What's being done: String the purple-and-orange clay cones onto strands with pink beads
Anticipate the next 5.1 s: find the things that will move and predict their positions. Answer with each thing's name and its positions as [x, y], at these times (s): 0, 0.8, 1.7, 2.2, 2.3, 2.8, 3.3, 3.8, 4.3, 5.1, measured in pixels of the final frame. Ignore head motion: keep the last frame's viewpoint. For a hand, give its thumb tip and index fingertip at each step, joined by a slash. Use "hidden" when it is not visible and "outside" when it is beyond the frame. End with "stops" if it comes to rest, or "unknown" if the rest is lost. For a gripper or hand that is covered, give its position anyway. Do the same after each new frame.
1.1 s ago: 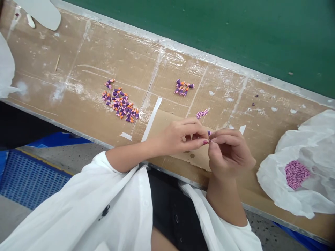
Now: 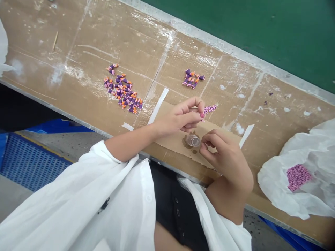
purple-and-orange clay cone: [202, 117] [204, 129] [206, 138] [206, 140] [207, 142] [203, 131] [179, 83] [187, 93] [211, 128] [209, 133]
tiny pink bead: [200, 143] [219, 143] [207, 141] [206, 143] [207, 146] [204, 134] [181, 84] [188, 95] hidden hidden
tiny pink bead: hidden hidden hidden hidden hidden hidden hidden hidden [214, 126] [211, 135]
left hand: [210, 120]/[197, 114] [210, 132]/[203, 121] [218, 138]/[205, 131] [218, 139]/[203, 132] [219, 141]/[204, 134] [215, 129]/[199, 124] [183, 75]/[171, 82] [192, 89]/[183, 90] [221, 132]/[208, 131] [224, 139]/[201, 138]
right hand: [200, 142]/[204, 149] [215, 141]/[217, 148] [205, 141]/[208, 147] [206, 141]/[208, 148] [208, 141]/[209, 147] [231, 133]/[228, 138] [199, 104]/[197, 108] [197, 102]/[198, 107] [213, 127]/[212, 130] [205, 137]/[208, 138]

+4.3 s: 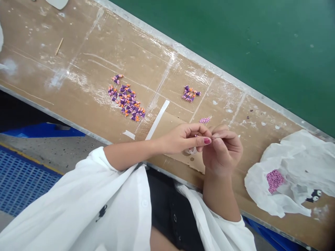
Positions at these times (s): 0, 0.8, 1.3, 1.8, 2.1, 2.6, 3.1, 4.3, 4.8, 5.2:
purple-and-orange clay cone: [210, 139] [209, 143] [205, 135] [196, 123] [201, 126] [207, 147] [207, 150] [203, 150] [207, 151] [207, 152]
tiny pink bead: [213, 138] [210, 145] [211, 149] [195, 149] [205, 151] [210, 148] [208, 150] [205, 153] [209, 154] [210, 155]
left hand: [221, 144]/[207, 142] [223, 150]/[201, 148] [217, 135]/[204, 138] [208, 122]/[200, 121] [215, 131]/[200, 128] [220, 149]/[205, 149] [217, 155]/[204, 153] [218, 159]/[200, 151] [220, 159]/[205, 151] [223, 157]/[205, 151]
right hand: [213, 139]/[211, 141] [204, 146]/[208, 148] [210, 148]/[213, 154] [195, 149]/[200, 157] [205, 149]/[208, 156] [220, 147]/[221, 152] [207, 152]/[210, 156] [202, 153]/[206, 159] [205, 156]/[209, 159] [204, 157]/[209, 157]

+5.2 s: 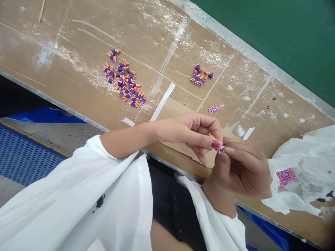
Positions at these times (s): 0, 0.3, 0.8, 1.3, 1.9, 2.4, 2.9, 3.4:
purple-and-orange clay cone: [218, 145] [218, 145] [219, 146] [220, 140] [216, 144] [212, 145] [212, 145] [217, 124]
tiny pink bead: [221, 150] [221, 150] [221, 150] [222, 142] [218, 146] [219, 139] [219, 132] [220, 125]
left hand: [245, 155]/[215, 145] [237, 163]/[215, 146] [231, 164]/[216, 147] [242, 150]/[216, 140] [231, 154]/[214, 142] [227, 157]/[209, 143] [228, 154]/[209, 144] [228, 128]/[215, 124]
right hand: [211, 150]/[220, 152] [213, 147]/[219, 154] [220, 147]/[227, 156] [229, 144]/[233, 148] [215, 146]/[219, 149] [208, 147]/[212, 151] [207, 147]/[211, 151] [245, 147]/[250, 153]

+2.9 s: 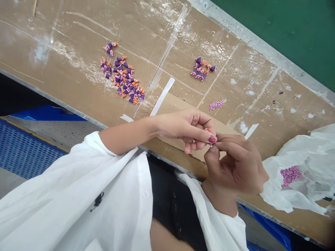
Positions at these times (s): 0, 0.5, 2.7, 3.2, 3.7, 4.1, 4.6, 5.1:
purple-and-orange clay cone: [211, 142] [217, 119] hidden hidden hidden hidden hidden hidden
purple-and-orange clay cone: [112, 45] [112, 45] [237, 138] [227, 126] [221, 105] [218, 104] [224, 120] [225, 127]
tiny pink bead: [220, 128] [220, 120] hidden hidden hidden hidden hidden hidden
left hand: [228, 151]/[209, 141] [228, 124]/[215, 120] [249, 135]/[225, 131] [239, 124]/[214, 118] [230, 105]/[217, 99] [228, 106]/[217, 103] [236, 126]/[219, 123] [241, 134]/[214, 128]
right hand: [207, 144]/[211, 148] [247, 144]/[252, 149] unknown

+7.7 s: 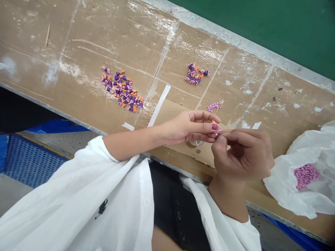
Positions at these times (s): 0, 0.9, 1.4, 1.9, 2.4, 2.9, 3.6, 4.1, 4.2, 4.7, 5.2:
purple-and-orange clay cone: [216, 128] [215, 129] [221, 132] [220, 134] [217, 133] [199, 73] hidden hidden hidden hidden hidden
purple-and-orange clay cone: hidden hidden hidden hidden hidden hidden hidden hidden hidden [130, 73] [220, 103]
tiny pink bead: [218, 132] [217, 135] [223, 137] [223, 139] [220, 138] hidden hidden hidden hidden hidden hidden
left hand: [224, 129]/[217, 125] [228, 134]/[215, 128] [234, 140]/[216, 127] [231, 146]/[218, 131] [230, 142]/[215, 129] [196, 73]/[200, 67] [121, 78]/[126, 78] [121, 67]/[129, 71] [121, 74]/[129, 77] [128, 72]/[132, 76] [242, 113]/[215, 111]
right hand: [220, 134]/[218, 140] [213, 135]/[213, 136] [214, 138]/[226, 138] [216, 139]/[221, 146] [218, 138]/[218, 144] [223, 135]/[226, 137] [223, 132]/[224, 138] [225, 118]/[223, 121] [222, 119]/[221, 122] [227, 118]/[225, 121] [218, 110]/[215, 111]

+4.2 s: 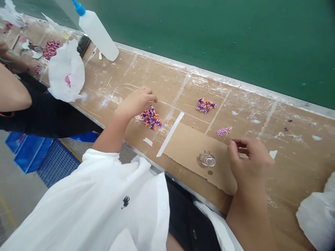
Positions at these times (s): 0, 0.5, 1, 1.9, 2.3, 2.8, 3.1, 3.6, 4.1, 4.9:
purple-and-orange clay cone: hidden [155, 102] [222, 128] [223, 148] [220, 144] [219, 147] [221, 149] [223, 150] [216, 134] [222, 149]
tiny pink bead: hidden hidden hidden [229, 150] [226, 149] [225, 152] [226, 155] [231, 157] [220, 163] [227, 152]
left hand: [150, 103]/[154, 105] [154, 102]/[156, 104] [238, 136]/[221, 134] [234, 156]/[224, 155] [234, 148]/[218, 151] [234, 156]/[217, 153] [233, 163]/[218, 155] [236, 163]/[224, 158] [230, 141]/[219, 140] [228, 154]/[223, 156]
right hand: [232, 142]/[231, 145] [237, 142]/[235, 145] [229, 135]/[227, 136] [225, 150]/[226, 155] [221, 153]/[224, 150] [221, 153]/[224, 152] [221, 155]/[225, 155] [229, 155]/[232, 159] [222, 163]/[223, 169] [224, 154]/[227, 157]

